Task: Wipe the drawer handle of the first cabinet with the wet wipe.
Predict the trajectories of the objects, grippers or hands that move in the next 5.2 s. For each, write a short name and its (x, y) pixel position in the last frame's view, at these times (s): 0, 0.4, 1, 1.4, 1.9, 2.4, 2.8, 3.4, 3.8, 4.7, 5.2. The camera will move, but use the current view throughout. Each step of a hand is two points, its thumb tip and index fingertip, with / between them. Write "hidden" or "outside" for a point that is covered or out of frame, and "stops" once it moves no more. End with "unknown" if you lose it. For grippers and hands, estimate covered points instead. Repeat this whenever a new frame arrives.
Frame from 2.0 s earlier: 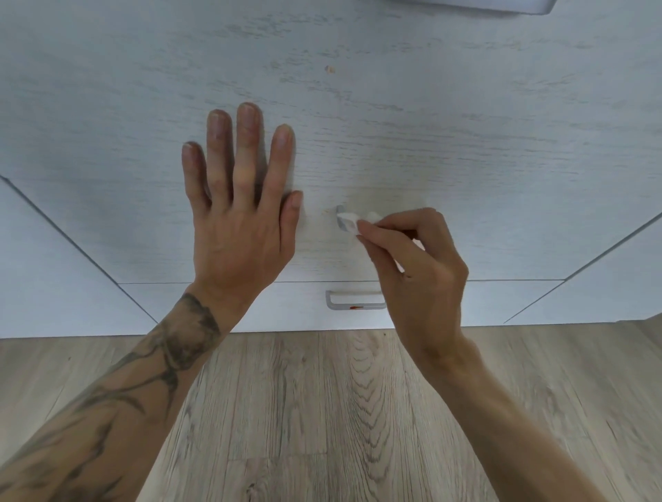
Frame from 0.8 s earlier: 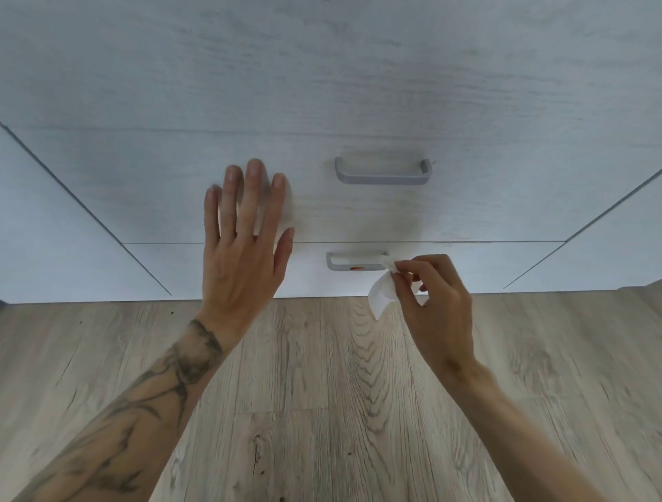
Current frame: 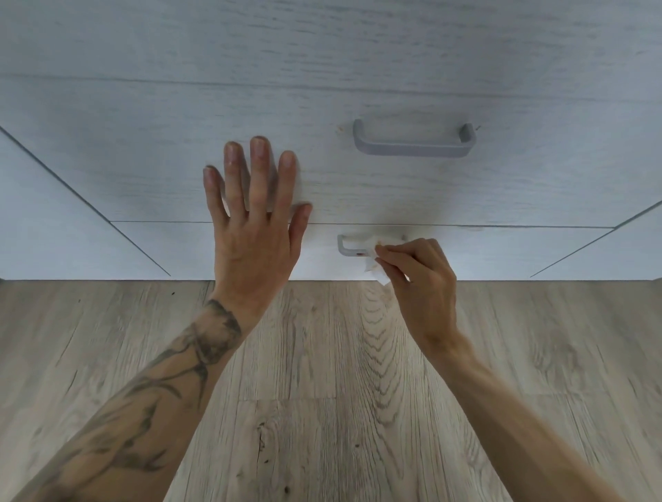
white wet wipe: (376, 260) (360, 259) (351, 256) (352, 260) (342, 258) (330, 250) (331, 253) (333, 254) (383, 267) (408, 253) (397, 253)
right hand: (386, 257)/(385, 247) (368, 255)/(370, 247) (365, 260)/(364, 250) (363, 254)/(364, 252) (352, 253)/(354, 252) (344, 243)/(343, 251) (341, 248)/(342, 251) (339, 249)/(341, 250) (394, 256)/(395, 248) (426, 240)/(428, 231) (414, 247)/(411, 233)

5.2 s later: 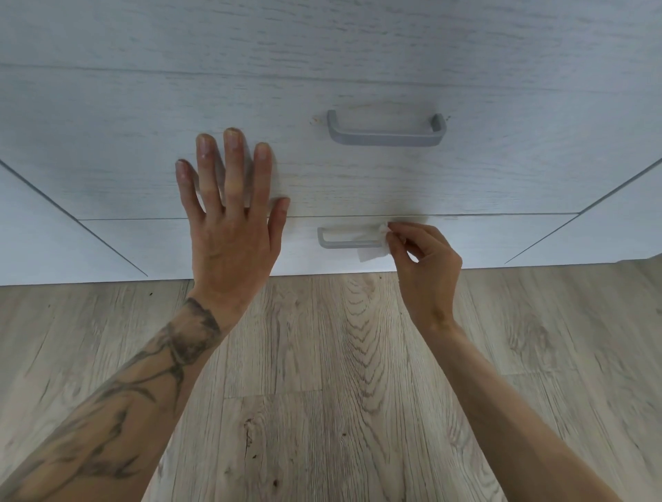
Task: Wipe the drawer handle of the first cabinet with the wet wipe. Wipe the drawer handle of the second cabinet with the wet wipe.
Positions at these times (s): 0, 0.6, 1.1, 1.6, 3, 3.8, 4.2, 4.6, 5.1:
white wet wipe: (376, 244) (375, 246) (328, 238) (385, 244) hidden hidden hidden hidden hidden
left hand: (277, 196)/(247, 147) (277, 196)/(244, 146) (277, 198)/(246, 149) (267, 208)/(244, 149) unknown
right hand: (393, 238)/(390, 225) (387, 250)/(386, 238) (328, 252)/(327, 240) (391, 247)/(389, 236) unknown

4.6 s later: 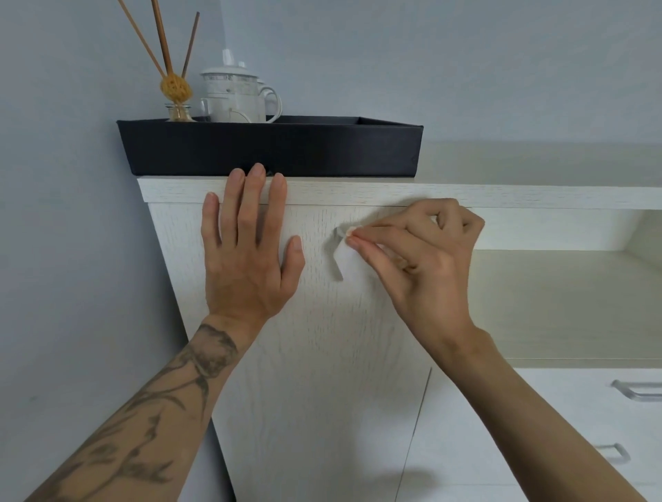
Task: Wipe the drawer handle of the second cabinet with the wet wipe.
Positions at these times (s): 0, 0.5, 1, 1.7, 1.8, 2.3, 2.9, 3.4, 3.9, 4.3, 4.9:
white wet wipe: (352, 257) (394, 264) (361, 258) (326, 258) (319, 257) (323, 259) (359, 259) (327, 260) (360, 264) (431, 252) (416, 271)
right hand: (361, 233)/(361, 231) (403, 237)/(401, 231) (373, 239)/(373, 231) (342, 233)/(343, 231) (335, 227)/(336, 228) (342, 233)/(342, 234) (375, 230)/(375, 230) (336, 232)/(335, 231) (380, 240)/(377, 235) (446, 231)/(440, 228) (447, 241)/(437, 230)

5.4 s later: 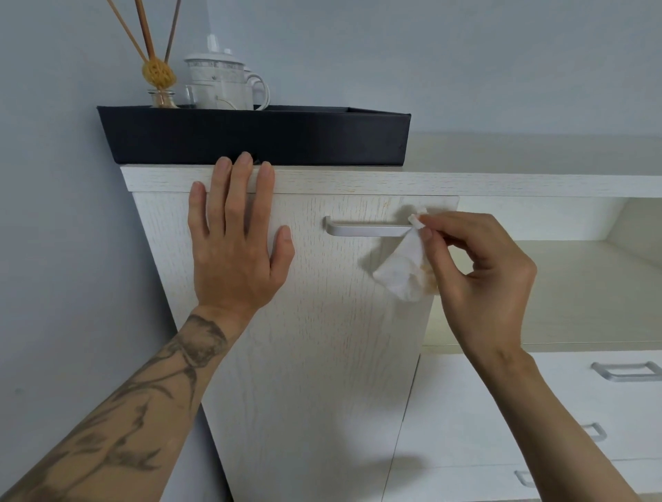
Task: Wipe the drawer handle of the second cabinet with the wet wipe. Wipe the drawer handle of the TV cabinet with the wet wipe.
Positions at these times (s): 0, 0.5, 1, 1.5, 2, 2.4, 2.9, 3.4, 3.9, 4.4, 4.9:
white wet wipe: (407, 264) (377, 253) (327, 275) (399, 253) (438, 178) hidden hidden hidden hidden hidden hidden
left hand: (277, 219)/(254, 164) (277, 219)/(254, 165) (278, 218)/(253, 165) (278, 216)/(252, 165) (256, 176)/(245, 136) unknown
right hand: (431, 233)/(426, 223) (393, 238)/(389, 225) (333, 230)/(326, 230) (410, 233)/(409, 224) (424, 140)/(412, 136) unknown

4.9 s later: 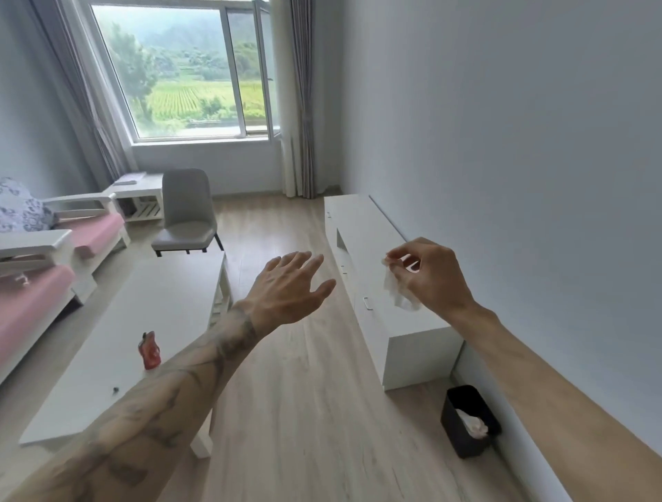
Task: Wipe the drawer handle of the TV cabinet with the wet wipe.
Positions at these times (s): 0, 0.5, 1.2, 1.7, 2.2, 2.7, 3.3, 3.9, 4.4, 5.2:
white wet wipe: (398, 287) (341, 203) (341, 185) (360, 206) (351, 264) (361, 300) (364, 307) stops
left hand: (332, 278)/(321, 250) (305, 197)/(301, 185) (322, 175)/(327, 170) (350, 201)/(359, 197) (354, 254)/(363, 253) (362, 279)/(369, 276) stops
right hand: (391, 266)/(389, 262) (336, 191)/(336, 189) (342, 176)/(343, 177) (364, 200)/(364, 201) (359, 262)/(358, 260) (366, 298)/(368, 296) (367, 307)/(368, 304) stops

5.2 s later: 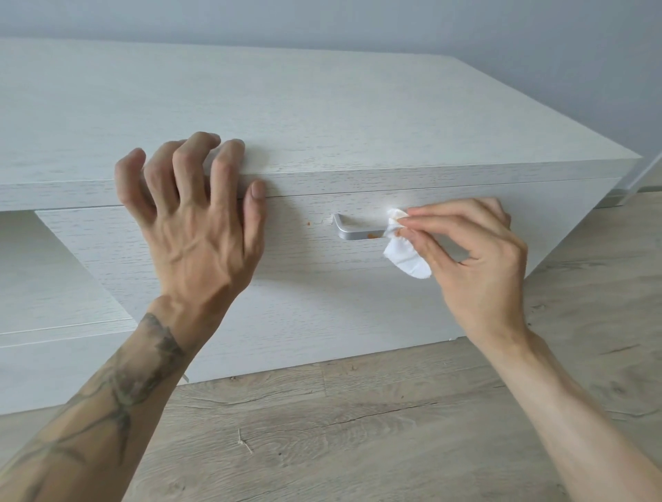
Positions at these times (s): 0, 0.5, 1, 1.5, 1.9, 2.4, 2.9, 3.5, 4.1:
white wet wipe: (404, 248) (408, 243) (371, 251) (376, 254) (357, 253) (353, 246) (343, 237) (345, 233) (388, 227)
right hand: (412, 228)/(410, 222) (419, 231)/(419, 219) (368, 232)/(370, 223) (378, 229)/(378, 222) (360, 228)/(361, 228) (358, 231)/(359, 226) (338, 209)/(338, 227) (340, 213)/(343, 227) (414, 213)/(411, 214)

